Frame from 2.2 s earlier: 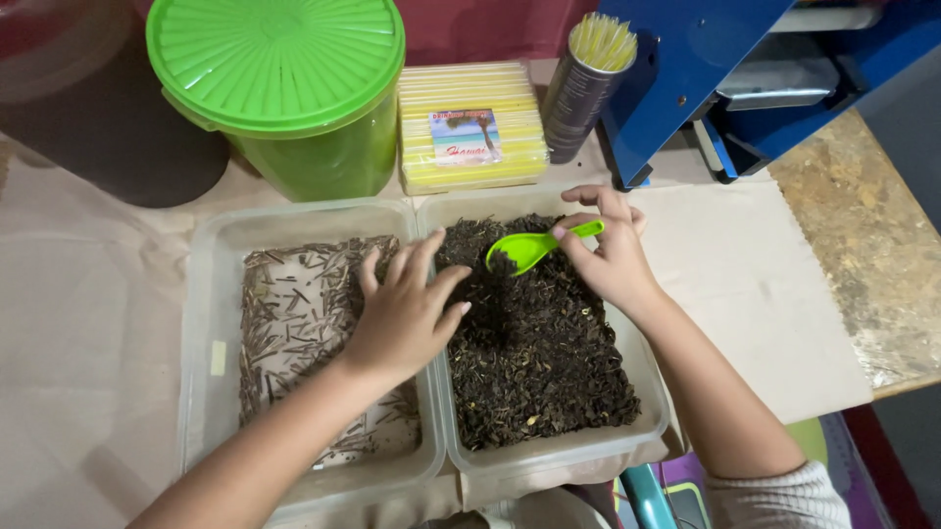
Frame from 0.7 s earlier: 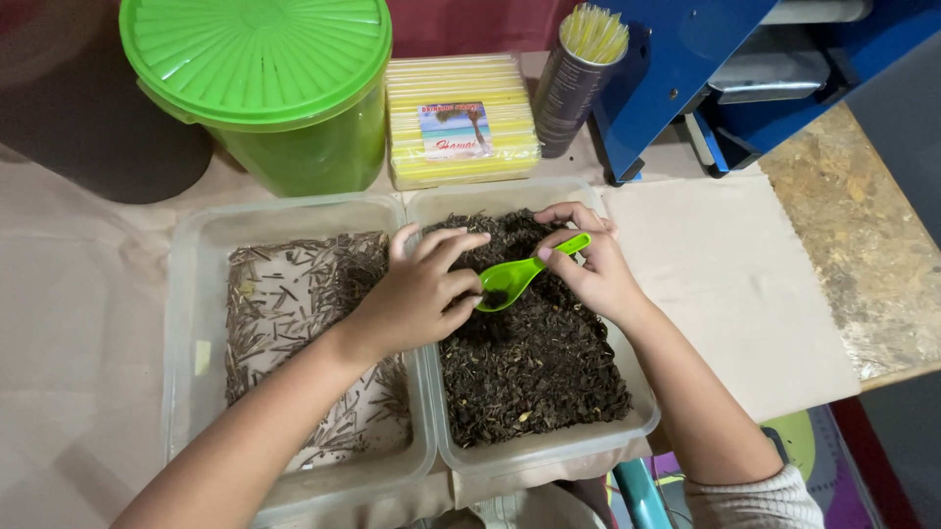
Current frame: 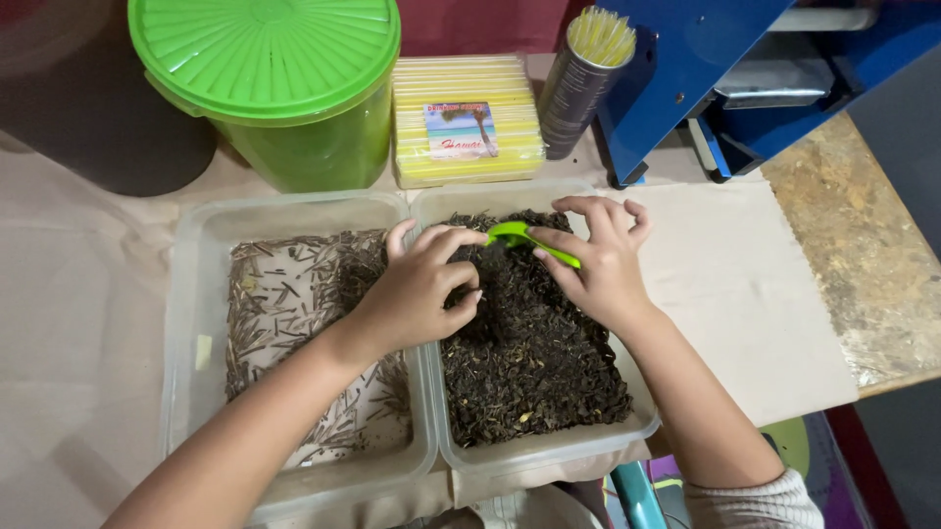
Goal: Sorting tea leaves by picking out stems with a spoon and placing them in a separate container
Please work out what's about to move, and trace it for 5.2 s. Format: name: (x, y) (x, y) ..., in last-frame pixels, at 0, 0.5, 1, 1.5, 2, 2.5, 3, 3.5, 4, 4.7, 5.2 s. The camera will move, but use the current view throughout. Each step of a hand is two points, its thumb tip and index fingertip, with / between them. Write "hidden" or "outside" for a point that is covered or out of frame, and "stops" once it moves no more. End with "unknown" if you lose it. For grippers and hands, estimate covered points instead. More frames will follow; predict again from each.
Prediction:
green plastic spoon: (525, 237) (534, 223) (557, 213) (558, 231) (584, 243) (541, 272) (557, 275) (532, 241) (535, 237) (518, 276) (538, 240)
left hand: (474, 298)/(471, 297) (478, 301)/(480, 301) (476, 293)/(472, 294) (349, 294)/(347, 294) (351, 298)/(353, 286) (461, 319)/(451, 286) (460, 316)/(451, 283) (459, 320)/(451, 284) (462, 313)/(459, 280) (472, 307)/(473, 298) (469, 316)/(471, 315)
right hand: (537, 250)/(534, 235) (545, 241)/(548, 229) (576, 227)/(582, 209) (575, 231)/(583, 229) (605, 239)/(614, 244) (555, 287)/(554, 278) (574, 280)/(583, 274) (548, 229)/(561, 235) (563, 222)/(568, 230) (544, 252)/(547, 261) (558, 251)/(557, 239)

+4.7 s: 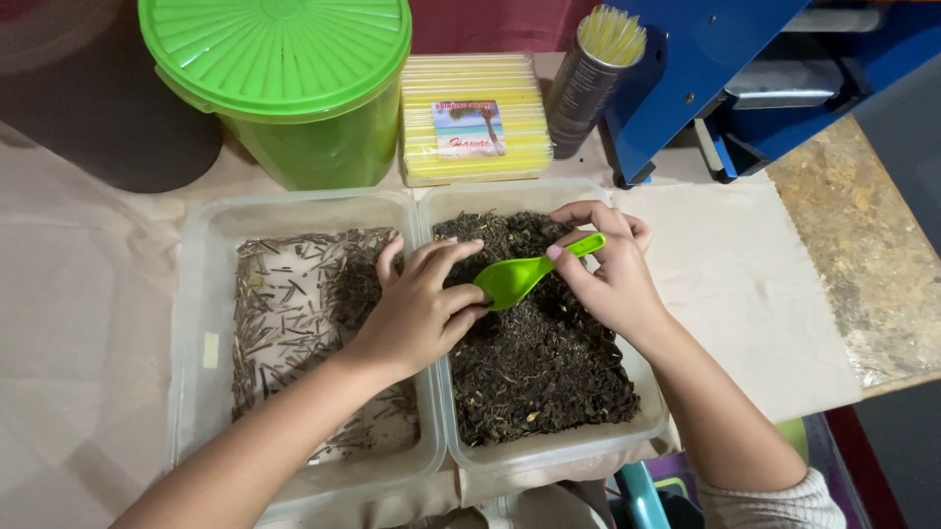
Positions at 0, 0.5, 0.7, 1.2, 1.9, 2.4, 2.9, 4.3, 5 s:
green plastic spoon: (526, 275) (547, 239) (552, 258) (555, 270) (555, 271) (554, 274) (554, 275) (541, 247) (527, 241)
left hand: (480, 305)/(481, 296) (477, 315)/(479, 313) (478, 315)/(482, 312) (389, 302)/(383, 296) (397, 306)/(394, 292) (413, 292)/(421, 262) (422, 289)/(424, 263) (436, 290)/(431, 263) (435, 293)/(428, 263)
right hand: (552, 251)/(555, 260) (567, 250)/(566, 238) (571, 248)/(581, 249) (573, 255)/(586, 263) (574, 253)/(584, 253) (574, 260)/(582, 263) (571, 259)/(579, 260) (558, 256)/(559, 242) (549, 247)/(552, 237)

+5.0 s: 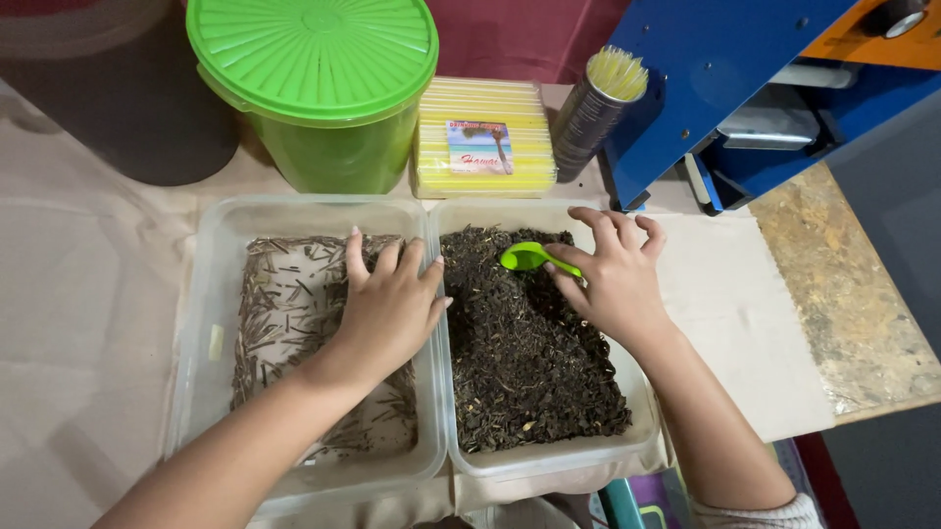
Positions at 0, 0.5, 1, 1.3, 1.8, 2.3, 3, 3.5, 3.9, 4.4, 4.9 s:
green plastic spoon: (534, 256) (518, 268) (528, 273) (527, 274) (525, 274) (526, 275) (524, 272) (517, 271) (512, 265) (521, 238) (506, 261)
left hand: (444, 300)/(438, 271) (446, 307)/(437, 269) (445, 307)/(439, 269) (445, 307)/(438, 270) (445, 307)/(438, 270) (446, 308)/(437, 271) (445, 305)/(437, 268) (435, 298)/(427, 271) (422, 287)/(410, 246) (441, 300)/(430, 253) (442, 299)/(436, 256)
right hand: (554, 262)/(557, 253) (534, 270)/(541, 266) (543, 272)/(551, 269) (541, 273)/(547, 270) (543, 273)/(548, 270) (540, 274)/(546, 269) (536, 270)/(545, 262) (535, 275)/(539, 268) (530, 273)/(531, 265) (539, 249)/(541, 234) (522, 259)/(523, 250)

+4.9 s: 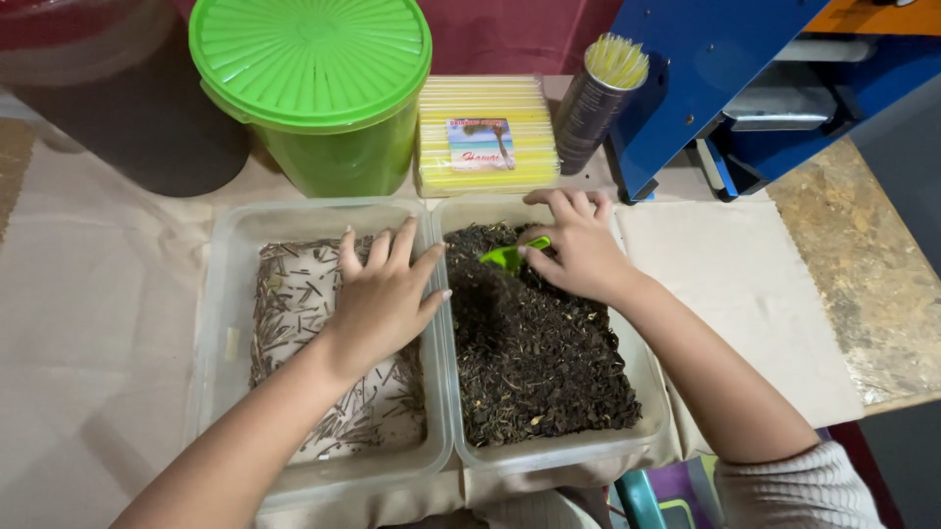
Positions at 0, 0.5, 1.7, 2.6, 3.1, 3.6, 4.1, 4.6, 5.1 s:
green plastic spoon: (510, 256) (536, 263) (542, 225) (527, 237) (523, 230) (520, 233) (517, 237) (514, 232) (513, 264)
left hand: (445, 295)/(438, 253) (476, 308)/(481, 279) (471, 295)/(482, 265) (463, 298)/(467, 268) stops
right hand: (527, 252)/(528, 243) (556, 243)/(548, 246) (563, 236)/(565, 223) (544, 230)/(546, 224) (542, 230)/(538, 225) (539, 234)/(537, 226) (534, 236)/(535, 226) (533, 240)/(528, 226) (529, 256)/(529, 251)

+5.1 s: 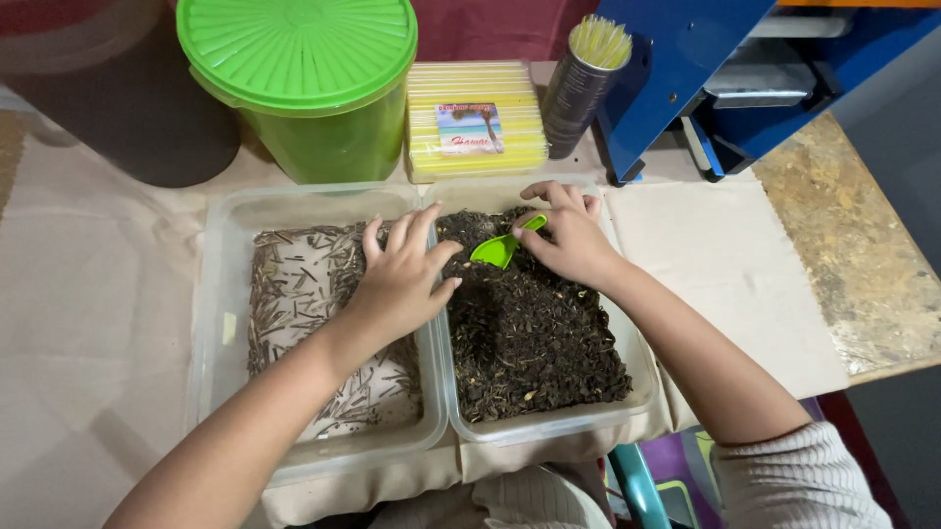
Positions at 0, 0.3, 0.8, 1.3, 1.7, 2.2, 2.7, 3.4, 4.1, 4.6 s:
green plastic spoon: (504, 245) (500, 243) (516, 239) (530, 206) (526, 219) (521, 226) (517, 238) stops
left hand: (454, 281)/(456, 255) (454, 282)/(456, 254) (459, 278)/(462, 254) (454, 278)/(455, 254) (454, 281)/(457, 255) (457, 268)/(463, 244) (476, 279)/(486, 262) (479, 281)/(484, 267) (476, 281)/(476, 277) (479, 276)/(474, 274)
right hand: (519, 237)/(519, 233) (516, 238)/(515, 232) (534, 222)/(528, 221) (544, 216)/(545, 201) (542, 206)/(544, 206) (543, 201)/(538, 202) (535, 211)/(529, 215) stops

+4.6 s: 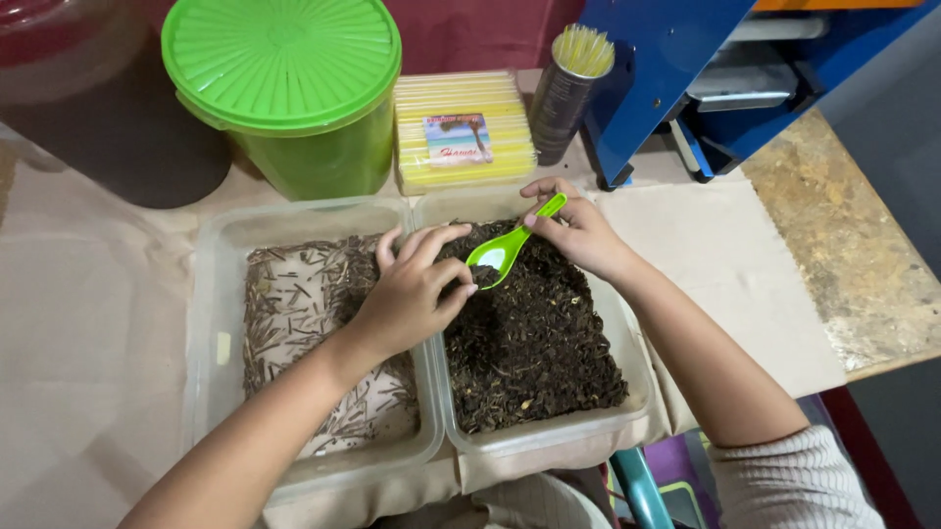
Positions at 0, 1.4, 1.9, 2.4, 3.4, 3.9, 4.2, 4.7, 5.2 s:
green plastic spoon: (512, 245) (546, 210) (516, 258) (505, 261) (521, 263) (556, 231) (549, 251) (532, 270) (499, 291)
left hand: (470, 289)/(465, 287) (471, 296)/(464, 291) (457, 281)/(460, 273) (455, 283)/(458, 275) (463, 291)/(472, 296) (371, 273)/(373, 256) (453, 316)/(433, 274) (452, 315)/(430, 275) (447, 321)/(432, 273)
right hand: (527, 223)/(521, 225) (558, 221)/(562, 208) (533, 239)/(542, 240) (524, 243)/(533, 245) (543, 239)/(538, 239) (561, 229)/(573, 220) (559, 244)/(571, 236) (540, 260)/(547, 255) (507, 300)/(513, 301)

